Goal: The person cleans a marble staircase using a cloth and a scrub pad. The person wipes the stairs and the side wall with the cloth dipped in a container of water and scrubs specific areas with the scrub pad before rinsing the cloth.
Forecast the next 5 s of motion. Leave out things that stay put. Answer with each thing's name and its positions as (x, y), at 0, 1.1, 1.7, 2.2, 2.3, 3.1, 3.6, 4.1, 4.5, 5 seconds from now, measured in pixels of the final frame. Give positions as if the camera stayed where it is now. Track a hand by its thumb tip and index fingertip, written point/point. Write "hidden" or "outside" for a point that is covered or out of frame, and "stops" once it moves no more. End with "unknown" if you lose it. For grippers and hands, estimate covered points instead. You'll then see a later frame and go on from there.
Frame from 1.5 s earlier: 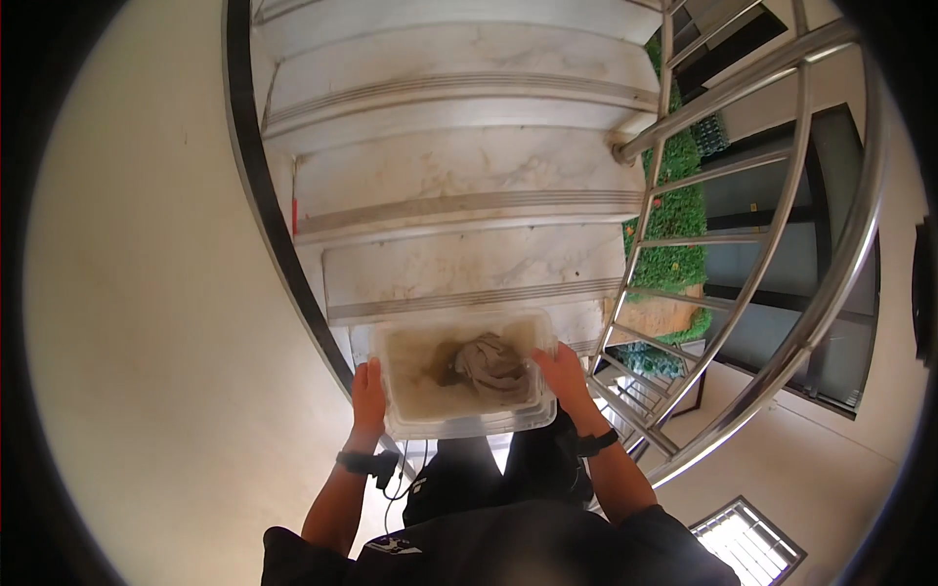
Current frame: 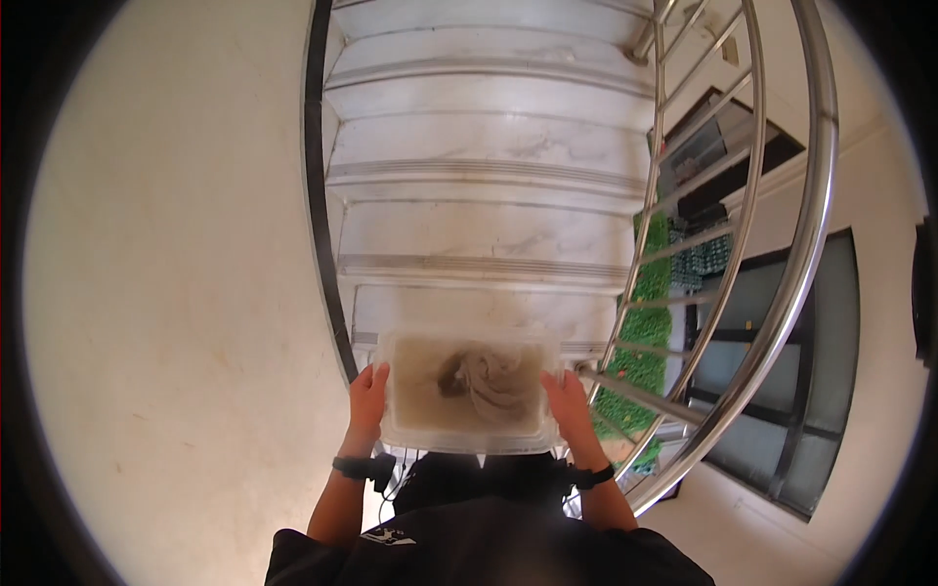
clear plastic container: (467, 391) (516, 179) (533, 78) (544, 12) outside outside outside outside outside outside
gray cloth: (495, 381) (555, 133) (569, 39) outside outside outside outside outside outside outside
dark steel wool scrub pad: (451, 377) (498, 115) (516, 13) outside outside outside outside outside outside outside
left hand: (379, 368)/(389, 369) (410, 83)/(413, 97) outside/(426, 17) outside outside outside outside outside outside outside
right hand: (539, 373)/(539, 378) (629, 137)/(615, 154) (638, 30)/(629, 46) outside outside outside outside outside outside outside

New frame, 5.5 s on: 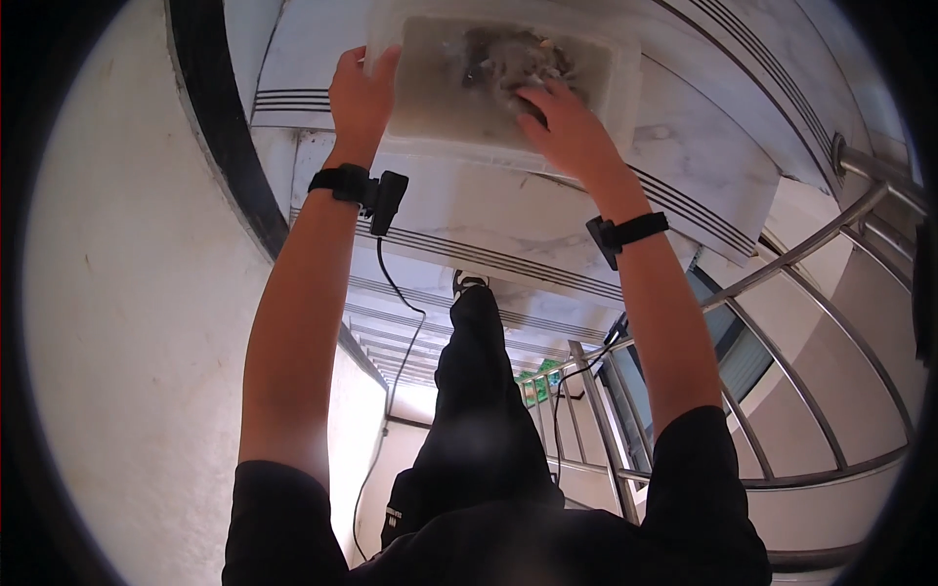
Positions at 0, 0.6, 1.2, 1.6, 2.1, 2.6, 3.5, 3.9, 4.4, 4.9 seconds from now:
gray cloth: (525, 66) (532, 70) (532, 79) (527, 95) (536, 93) (499, 77) stops
dark steel wool scrub pad: (476, 53) (476, 53) (476, 53) (467, 46) (437, 91) (546, 232) (564, 196) (503, 176) (700, 262) (690, 254)
left hand: (399, 48)/(368, 53) (409, 103)/(375, 83) (478, 136)/(485, 110) (464, 86)/(470, 60) (443, 98)/(421, 89) (531, 263)/(532, 240) (421, 212)/(408, 186) (425, 214)/(410, 185) (431, 212)/(415, 183) unknown
right hand: (524, 121)/(526, 94) (540, 102)/(546, 83) (535, 129)/(559, 133) (521, 132)/(546, 147) (536, 142)/(558, 123) (533, 248)/(549, 217) (563, 212)/(570, 194) (480, 198)/(492, 176) (672, 249)/(697, 254) (665, 233)/(690, 243)

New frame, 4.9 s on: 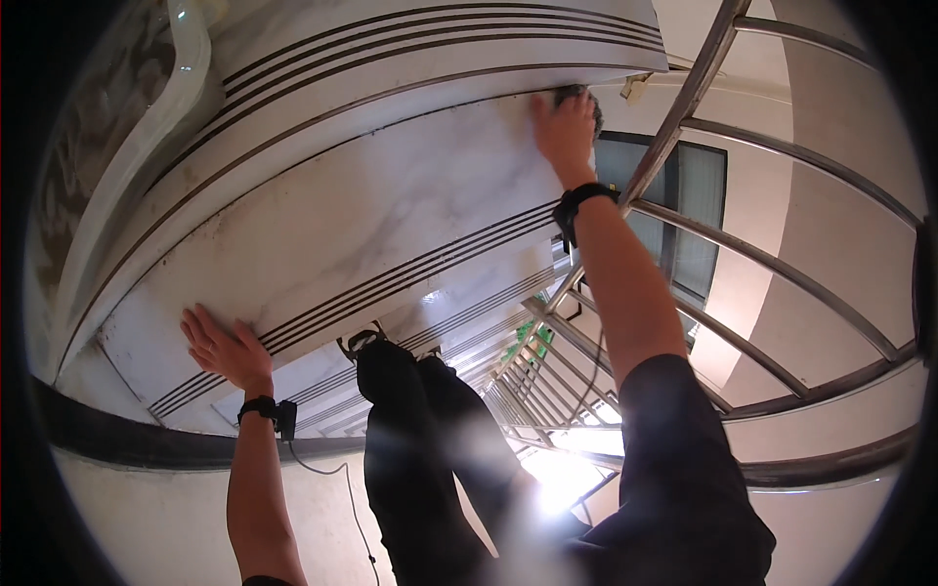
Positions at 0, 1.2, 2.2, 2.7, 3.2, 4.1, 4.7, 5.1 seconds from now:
dark steel wool scrub pad: (577, 107) (571, 155) (582, 195) (557, 215) (583, 204) (562, 210) (571, 198) (578, 200)
right hand: (528, 105)/(568, 96) (520, 164)/(569, 143) (538, 185)/(582, 190) (519, 211)/(564, 213) (558, 188)/(589, 210) (514, 195)/(564, 183) (534, 191)/(580, 182) (529, 191)/(579, 188)

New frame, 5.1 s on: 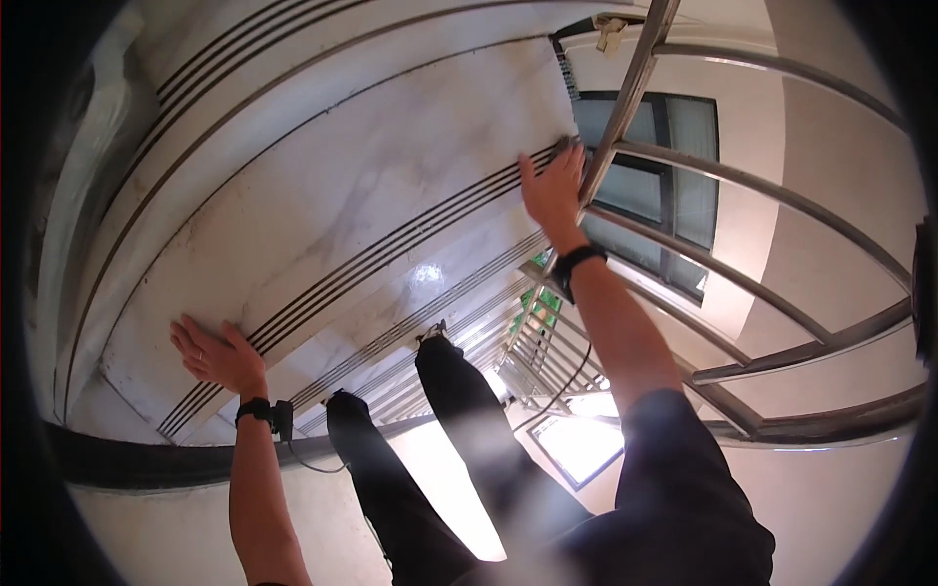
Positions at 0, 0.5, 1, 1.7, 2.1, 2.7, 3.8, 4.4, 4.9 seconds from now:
dark steel wool scrub pad: (567, 154) (493, 186) (336, 223) (491, 189) (438, 242) (338, 321) (244, 219) (293, 184) (137, 317)
left hand: (221, 320)/(180, 317) (222, 320)/(181, 316) (223, 315)/(182, 312) (218, 319)/(178, 314) (219, 322)/(178, 319) (225, 316)/(182, 312) (193, 363)/(170, 350) (203, 362)/(176, 347) (211, 359)/(187, 347)
right hand: (515, 149)/(568, 142) (451, 218)/(491, 170) (329, 287)/(322, 218) (435, 234)/(467, 182) (389, 287)/(426, 228) (340, 374)/(328, 322) (239, 274)/(239, 214) (268, 234)/(274, 178) (163, 356)/(133, 324)

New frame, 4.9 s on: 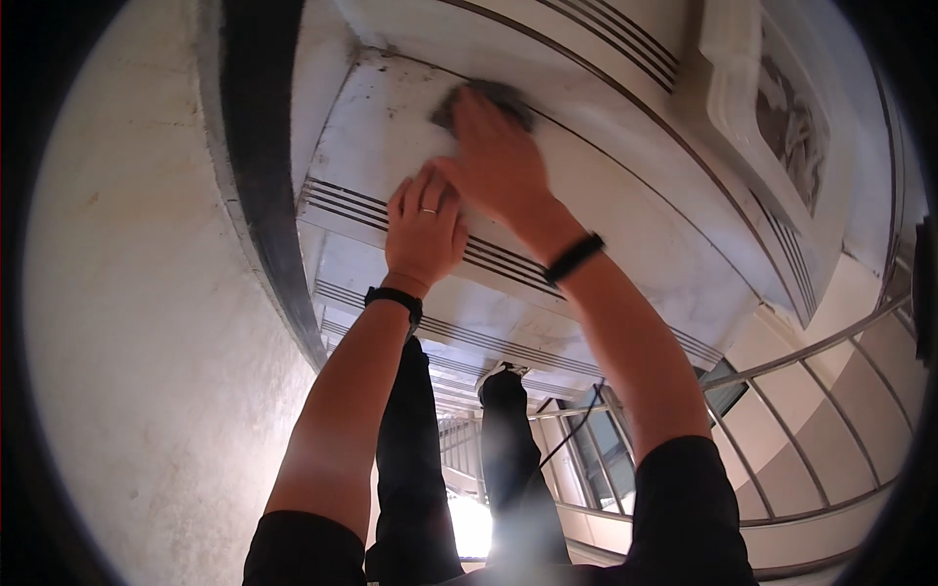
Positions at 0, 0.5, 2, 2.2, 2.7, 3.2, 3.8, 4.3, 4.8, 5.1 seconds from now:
dark steel wool scrub pad: (482, 108) (427, 81) (405, 63) (378, 108) (362, 145) (380, 119) (354, 185) (452, 189) (643, 269) (446, 167)
left hand: (459, 220)/(456, 184) (467, 221)/(462, 190) (483, 235)/(470, 193) (475, 235)/(464, 191) (478, 225)/(470, 176) (411, 314)/(413, 280) (339, 291)/(333, 262) (360, 250)/(363, 208) (358, 255)/(362, 206) (347, 253)/(357, 206)
right hand: (440, 158)/(462, 100) (390, 143)/(407, 76) (344, 137)/(373, 71) (347, 164)/(367, 101) (337, 201)/(339, 156) (340, 186)/(348, 145) (340, 244)/(333, 190) (409, 243)/(431, 179) (584, 256)/(639, 245) (399, 213)/(427, 165)

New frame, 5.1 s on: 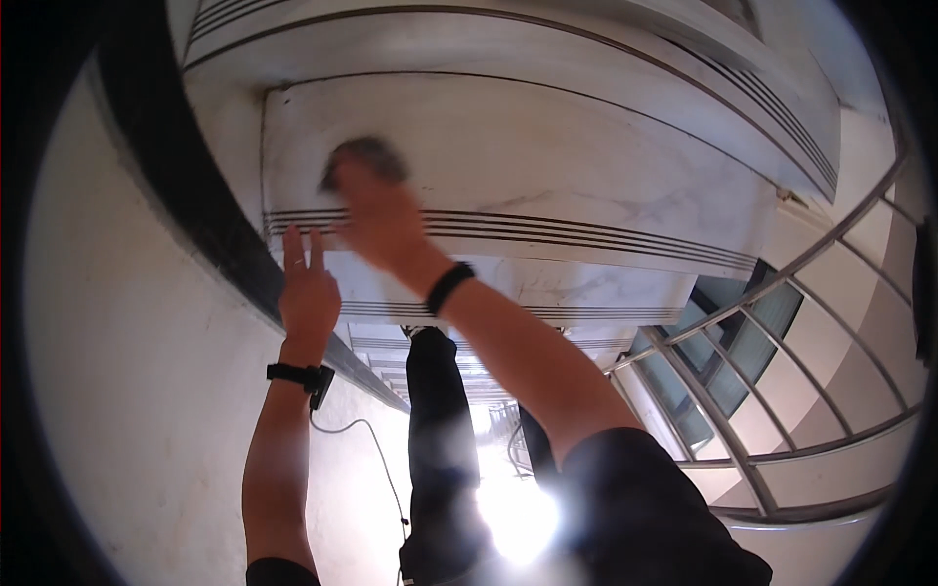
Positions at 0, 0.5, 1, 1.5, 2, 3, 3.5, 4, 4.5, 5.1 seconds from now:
dark steel wool scrub pad: (365, 166) (667, 183) (697, 208) (694, 205) (644, 146) (618, 115) (723, 132) (702, 120) (726, 139) (792, 173)
left hand: (319, 275)/(310, 232) (296, 267)/(290, 229) (563, 190)/(574, 121) (558, 196)/(572, 113) (561, 192)/(577, 110) (639, 128)/(638, 112) (719, 95)/(718, 79) (716, 77)/(709, 67) stops
right hand: (339, 223)/(346, 172) (661, 190)/(663, 190) (694, 214)/(698, 211) (693, 214)/(696, 210) (648, 158)/(644, 155) (616, 127)/(616, 116) (723, 129)/(725, 132) (704, 120)/(710, 129) (730, 142)/(732, 143) (787, 162)/(790, 166)

